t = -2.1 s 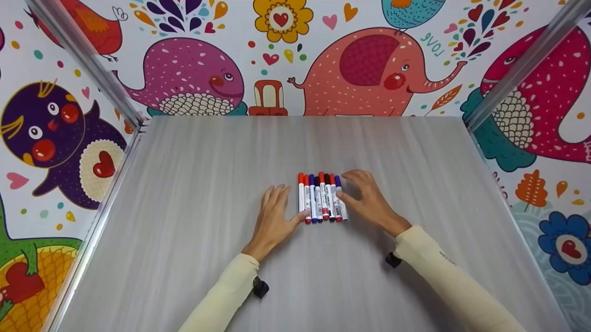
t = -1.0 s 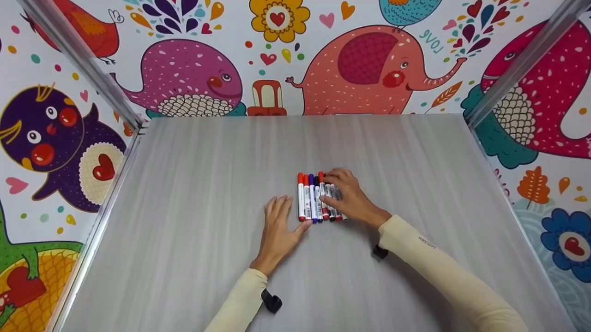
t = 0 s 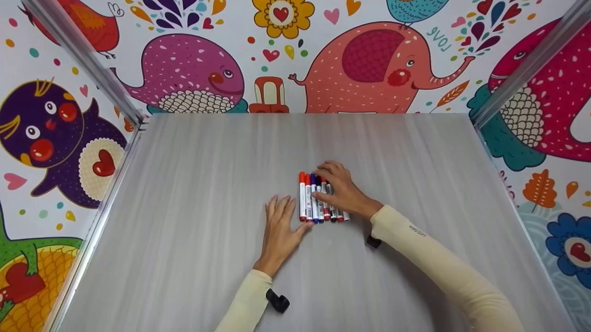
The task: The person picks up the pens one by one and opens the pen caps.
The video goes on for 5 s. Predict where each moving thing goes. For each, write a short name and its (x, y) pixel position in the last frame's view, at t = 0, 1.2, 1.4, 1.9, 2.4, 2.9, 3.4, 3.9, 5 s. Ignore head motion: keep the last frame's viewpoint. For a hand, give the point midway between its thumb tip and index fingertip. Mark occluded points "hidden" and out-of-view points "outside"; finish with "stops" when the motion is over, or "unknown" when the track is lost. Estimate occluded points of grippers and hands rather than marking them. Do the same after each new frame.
white marker with red end: (303, 202) (303, 202) (302, 201) (299, 199) (302, 197) (304, 194) (309, 194) (317, 195) (322, 204)
red marker cap: (302, 177) (302, 177) (301, 177) (301, 175) (311, 171) (323, 172) (335, 184) (342, 194) (345, 205)
left hand: (305, 216) (300, 216) (300, 217) (298, 215) (297, 214) (296, 210) (302, 202) (316, 201) (326, 210)
right hand: (312, 188) (300, 186) (299, 186) (300, 183) (308, 173) (322, 174) (331, 187) (341, 199) (338, 211)

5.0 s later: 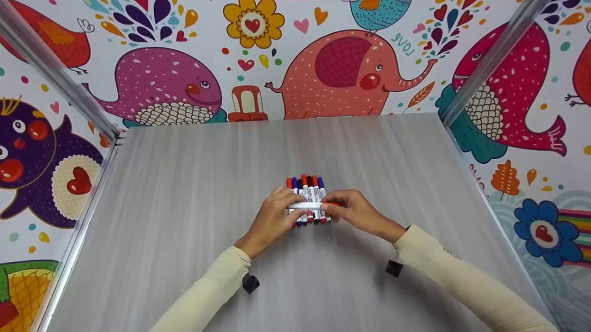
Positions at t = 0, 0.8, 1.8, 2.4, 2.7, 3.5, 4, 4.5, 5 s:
white marker with red end: (303, 206) (304, 206) (309, 211) (308, 214) (307, 214) (276, 195) (267, 192) (253, 189) (242, 191)
red marker cap: (326, 206) (325, 207) (325, 211) (324, 213) (324, 213) (353, 192) (355, 187) (356, 186) (360, 186)
left hand: (308, 211) (310, 211) (311, 213) (310, 216) (309, 217) (278, 204) (268, 203) (255, 200) (242, 202)
right hand: (319, 212) (318, 214) (317, 217) (316, 221) (317, 221) (346, 199) (349, 195) (352, 194) (358, 194)

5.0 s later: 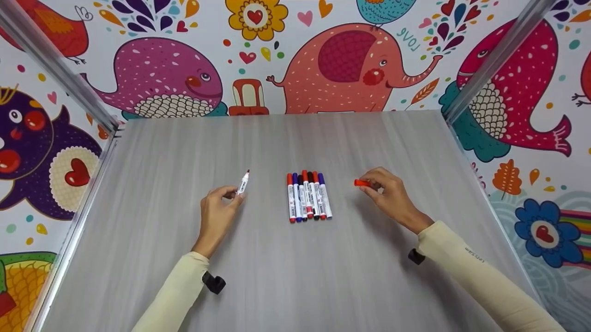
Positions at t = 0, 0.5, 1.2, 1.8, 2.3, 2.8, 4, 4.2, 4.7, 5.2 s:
white marker with red end: (242, 186) (238, 189) (242, 189) (234, 184) (232, 181) (232, 179) (226, 180) stops
red marker cap: (361, 183) (369, 183) (375, 182) (379, 179) stops
left hand: (241, 197) (238, 196) (240, 196) (232, 191) (229, 188) (229, 186) (226, 187) (226, 188) (233, 192) (242, 197)
right hand: (359, 191) (368, 191) (373, 190) (377, 187) (379, 185) (379, 184) (379, 181) (379, 181) (373, 180) (359, 181)

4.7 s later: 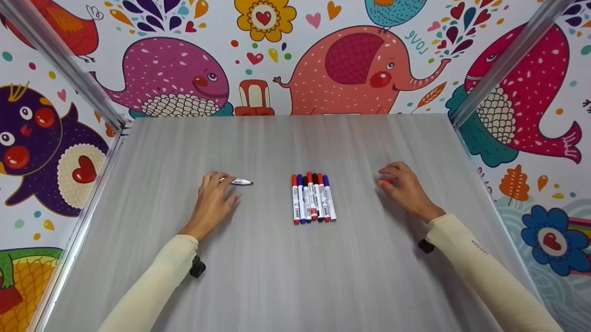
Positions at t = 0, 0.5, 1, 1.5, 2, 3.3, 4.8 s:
left hand: (237, 192) (246, 197) (251, 204) (261, 210) (273, 214) (289, 216) (299, 219)
right hand: (378, 183) (364, 184) (353, 184) (348, 185) (339, 186) (318, 189) (300, 188)

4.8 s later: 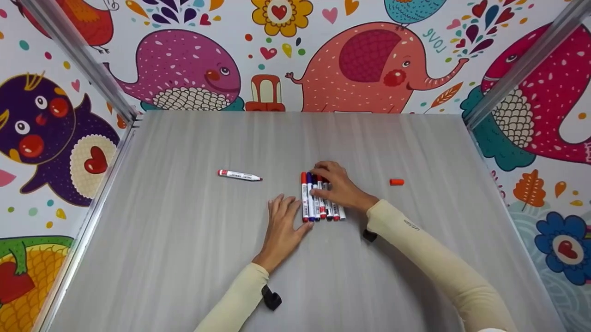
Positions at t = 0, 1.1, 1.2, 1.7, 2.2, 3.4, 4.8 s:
red marker cap: (304, 177) (304, 177) (304, 177) (303, 175) (314, 172) (335, 192) (339, 201)
left hand: (308, 217) (307, 217) (307, 217) (303, 215) (300, 210) (309, 202) (318, 206)
right hand: (310, 186) (303, 186) (303, 186) (301, 183) (312, 176) (332, 196) (329, 209)

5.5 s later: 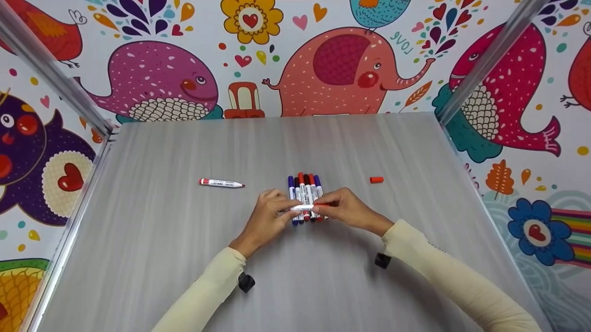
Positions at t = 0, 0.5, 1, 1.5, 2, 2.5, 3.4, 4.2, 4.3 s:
white marker with red end: (298, 207) (300, 208) (301, 212) (300, 212) (293, 208) (286, 203) (264, 205) (237, 208) (236, 207)
red marker cap: (319, 207) (318, 207) (319, 210) (317, 210) (325, 195) (329, 193) (344, 194) (362, 200) (363, 200)
left hand: (302, 212) (303, 213) (305, 215) (302, 216) (295, 213) (291, 208) (263, 213) (235, 214) (233, 213)
right hand: (311, 214) (309, 215) (311, 218) (308, 220) (317, 205) (323, 202) (340, 203) (359, 208) (360, 208)

